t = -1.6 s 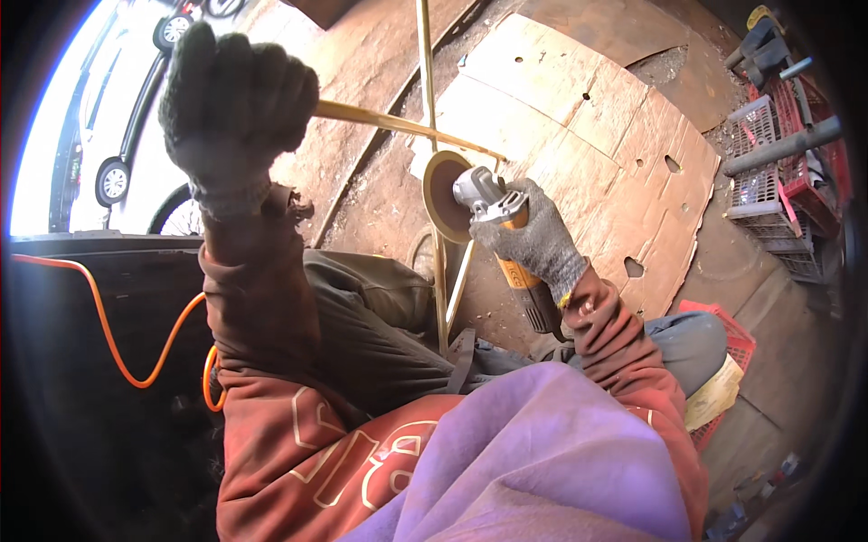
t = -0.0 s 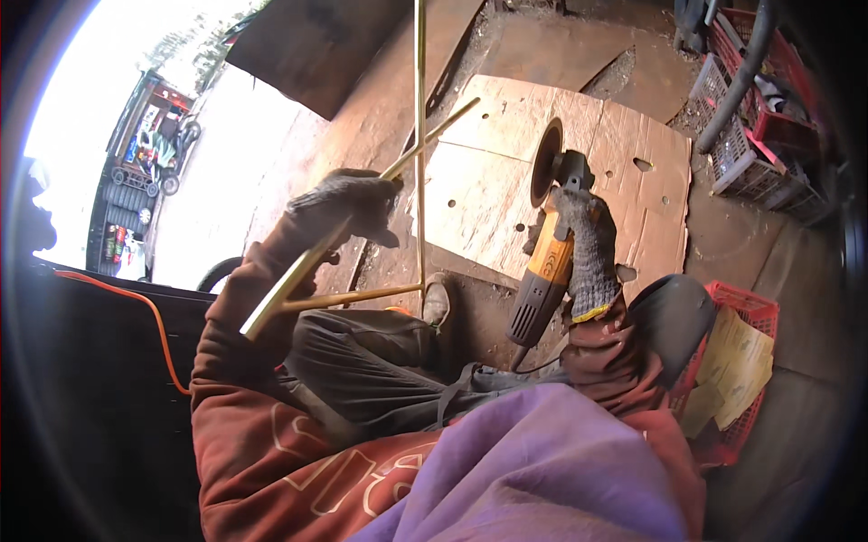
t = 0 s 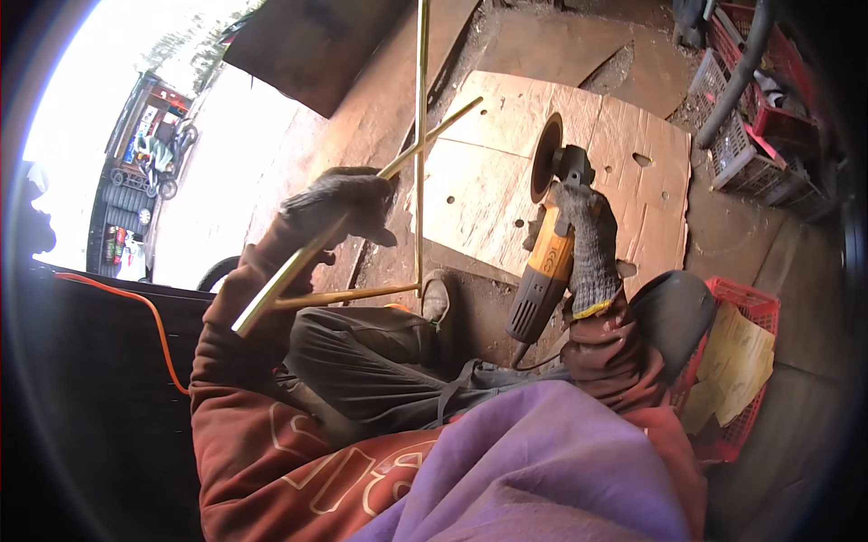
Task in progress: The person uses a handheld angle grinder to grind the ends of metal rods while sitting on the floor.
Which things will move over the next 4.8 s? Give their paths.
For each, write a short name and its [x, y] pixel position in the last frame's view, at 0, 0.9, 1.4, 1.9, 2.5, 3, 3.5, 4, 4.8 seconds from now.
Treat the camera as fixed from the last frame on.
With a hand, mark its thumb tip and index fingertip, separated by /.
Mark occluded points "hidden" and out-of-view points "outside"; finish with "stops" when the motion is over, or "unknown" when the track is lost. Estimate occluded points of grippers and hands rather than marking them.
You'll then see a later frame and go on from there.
yellow angle grinder: [555, 236] [549, 255] [541, 259] [522, 263] [528, 260] [523, 264] [504, 266] [485, 269] [507, 233]
gold metal rod frame: [420, 142] [460, 164] [456, 154] [465, 110] [388, 184] [385, 221] [412, 139] [404, 114] [400, 108]
left hand: [387, 203]/[385, 204] [289, 114]/[337, 120] [307, 80]/[333, 101] outside/[358, 3] [241, 155]/[250, 162] [237, 208]/[248, 210] [250, 97]/[268, 92] [367, 30]/[373, 5] outside/[357, 13]
right hand: [574, 194]/[556, 194] [555, 204]/[547, 205] [531, 217]/[535, 216] [497, 243]/[511, 225] [510, 246]/[526, 230] [521, 245]/[537, 235] [554, 232]/[576, 212] [459, 281]/[483, 240] [472, 226]/[499, 199]

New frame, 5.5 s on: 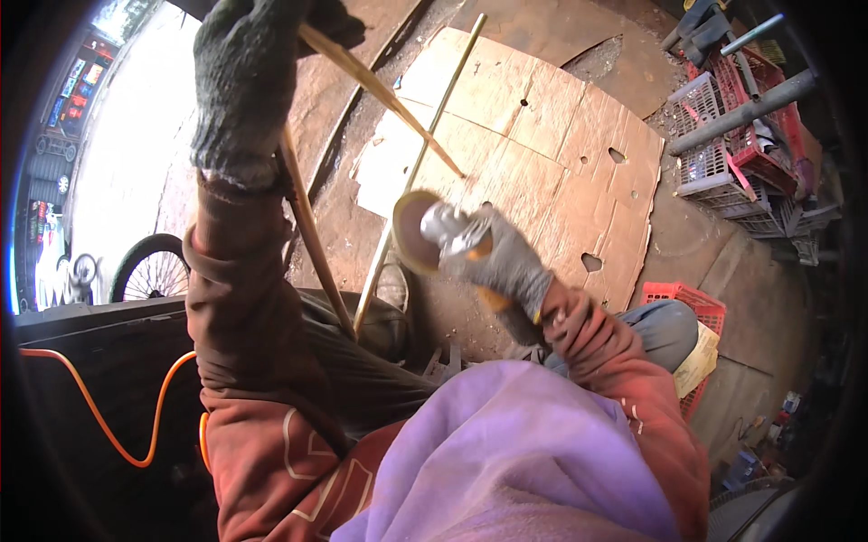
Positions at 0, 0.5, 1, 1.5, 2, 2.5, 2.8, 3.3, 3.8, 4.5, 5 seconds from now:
yellow angle grinder: [483, 264] [543, 277] [540, 272] [551, 271] [554, 257] [569, 266] [557, 266] [556, 269] [544, 266] [473, 286] [456, 290]
gold metal rod frame: [429, 137] [457, 145] [469, 137] [536, 241] [382, 11] [358, 5] [378, 74] [397, 80] [415, 138] [469, 162] [487, 184]
left hand: outside outside/[306, 8] outside/[359, 1] [471, 261]/[456, 204] [326, 356]/[310, 242] [349, 156]/[382, 168] [374, 153]/[386, 167] [400, 141]/[420, 163] [425, 145]/[422, 156] [248, 8]/[277, 68] [177, 121]/[234, 165]
right hand: [450, 264]/[470, 225] [526, 255]/[541, 234] [528, 247]/[544, 230] [563, 231]/[561, 227] [586, 217]/[570, 217] [592, 223]/[580, 231] [577, 222]/[568, 230] [569, 227]/[567, 231] [555, 229]/[561, 222] [465, 266]/[476, 238] [439, 259]/[451, 235]

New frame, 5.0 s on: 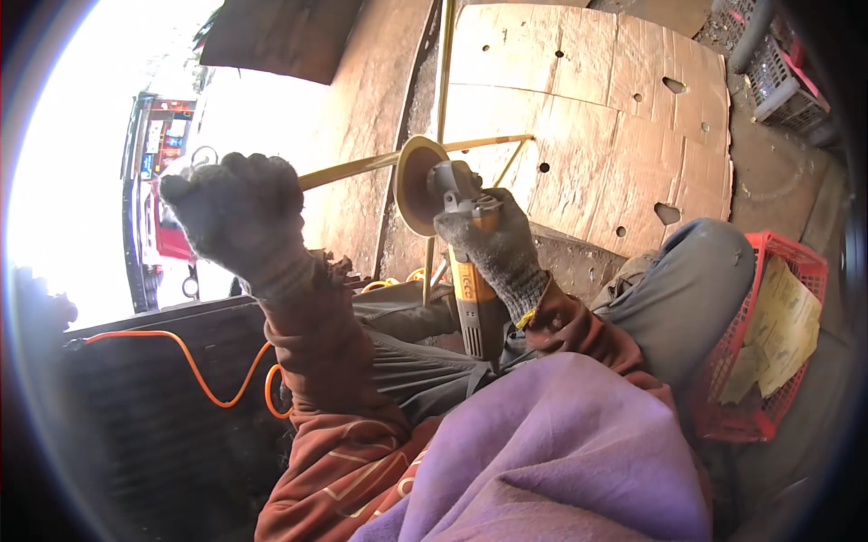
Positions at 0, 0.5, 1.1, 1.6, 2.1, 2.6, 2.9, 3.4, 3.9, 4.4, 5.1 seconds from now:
yellow angle grinder: [468, 253] [463, 255] [449, 270] [459, 270] [459, 278] [460, 273] [458, 275] [451, 291] [617, 228] [543, 215] [537, 199]
gold metal rod frame: [441, 146] [458, 144] [457, 158] [448, 161] [444, 161] [456, 162] [460, 163] [449, 169] [391, 162] [383, 158] [379, 145]
left hand: [189, 186]/[225, 196] [212, 135]/[232, 156] [228, 177]/[245, 187] [204, 191]/[233, 198] [190, 203]/[233, 239] [198, 211]/[244, 247] [194, 212]/[243, 245] [201, 209]/[246, 236] [211, 109]/[243, 145] [237, 131]/[261, 140] [226, 140]/[255, 155]
right hand: [438, 225]/[461, 201] [434, 232]/[451, 201] [423, 249]/[447, 216] [430, 244]/[449, 214] [435, 251]/[439, 226] [444, 237]/[447, 224] [454, 230]/[448, 220] [445, 245]/[440, 233] [636, 162]/[603, 143] [492, 206]/[521, 163] [489, 199]/[512, 150]

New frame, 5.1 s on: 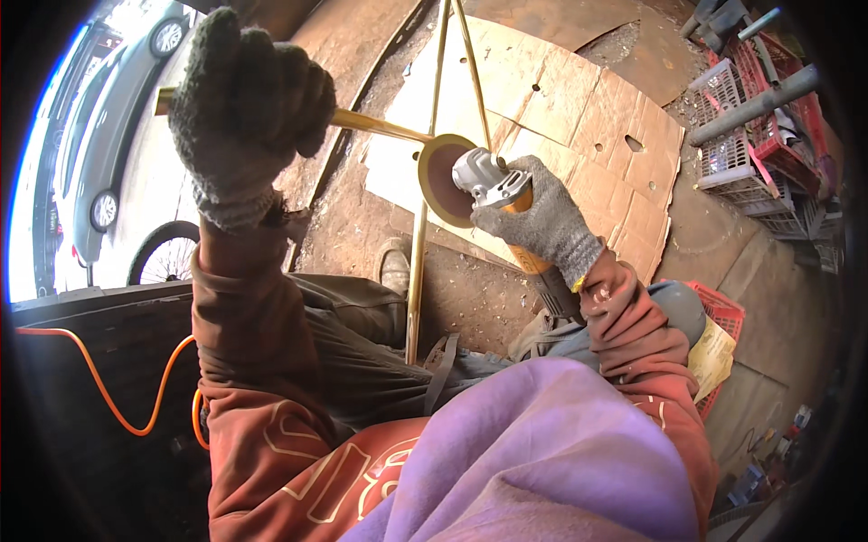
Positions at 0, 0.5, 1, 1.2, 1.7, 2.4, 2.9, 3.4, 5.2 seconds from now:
yellow angle grinder: [522, 230] [503, 251] [500, 238] [505, 248] [626, 236] [668, 225] [655, 222] [664, 220] [395, 275]
gold metal rod frame: [430, 138] [419, 142] [432, 143] [434, 145] [474, 106] [469, 160] [447, 151] [480, 194] [388, 153]
left hand: [216, 54]/[246, 93] [209, 68]/[236, 107] [219, 90]/[232, 119] [221, 75]/[232, 112] outside [388, 22]/[391, 44] [410, 85]/[417, 99] [517, 36]/[513, 49] [127, 169]/[166, 196]
right hand: [478, 222]/[501, 175] [468, 236]/[485, 199] [468, 211]/[478, 181] [468, 222]/[483, 199] [641, 179]/[626, 170] [706, 185]/[679, 167] [692, 174]/[669, 159] [721, 177]/[685, 171] [368, 233]/[382, 214]

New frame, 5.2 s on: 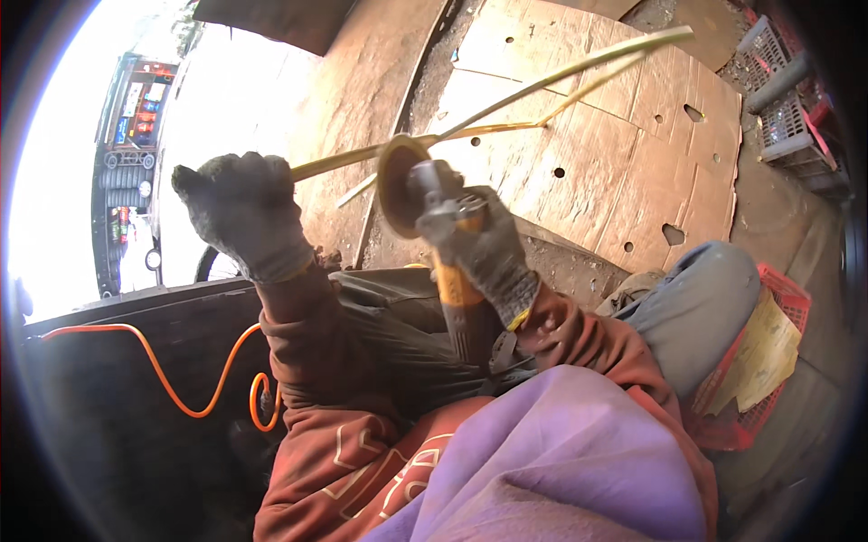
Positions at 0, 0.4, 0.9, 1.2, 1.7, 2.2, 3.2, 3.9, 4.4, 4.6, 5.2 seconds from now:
yellow angle grinder: [454, 260] [466, 256] [466, 264] [459, 264] [460, 253] [623, 198] [578, 201] [595, 197] [573, 206] [579, 194] [569, 197]
gold metal rod frame: [437, 138] [455, 135] [457, 135] [459, 137] [471, 139] [410, 127] [363, 146] [374, 155] [435, 301] [438, 307] [457, 312]
left hand: [180, 179]/[220, 198] [207, 174]/[223, 194] [211, 171]/[220, 191] [199, 184]/[225, 195] [197, 182]/[237, 208] [204, 58]/[244, 70] [189, 91]/[237, 71] [213, 85]/[242, 41] outside outside outside/[648, 67]
right hand: [423, 219]/[439, 200] [445, 219]/[455, 197] [445, 223]/[447, 209] [446, 221]/[447, 214] [467, 213]/[455, 211] [585, 171]/[606, 128] [532, 197]/[558, 142] [541, 188]/[569, 146] [546, 239]/[578, 163] [553, 233]/[583, 161] [543, 230]/[570, 159]

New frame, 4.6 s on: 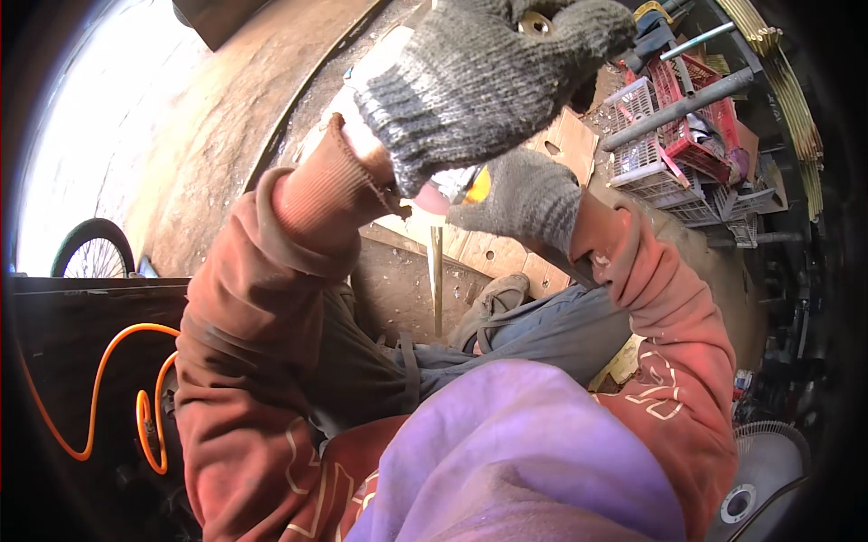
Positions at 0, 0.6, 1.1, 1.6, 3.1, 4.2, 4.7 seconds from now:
yellow angle grinder: [479, 190] [468, 194] [515, 200] [442, 215] [387, 201] [411, 230] [400, 258]
gold metal rod frame: [435, 237] [448, 244] [439, 129] [384, 107] [378, 97] [454, 123] [441, 140]
left hand: [624, 27]/[615, 53] [641, 46]/[615, 88] outside/[498, 49] outside/[243, 24] [215, 3]/[221, 31] outside/[276, 16] [189, 27]/[235, 114]
right hand: [457, 221]/[481, 166] [447, 219]/[467, 165] [468, 192]/[498, 149] [406, 203]/[428, 166] [365, 166]/[380, 150] [396, 192]/[404, 176] [385, 216]/[389, 201]

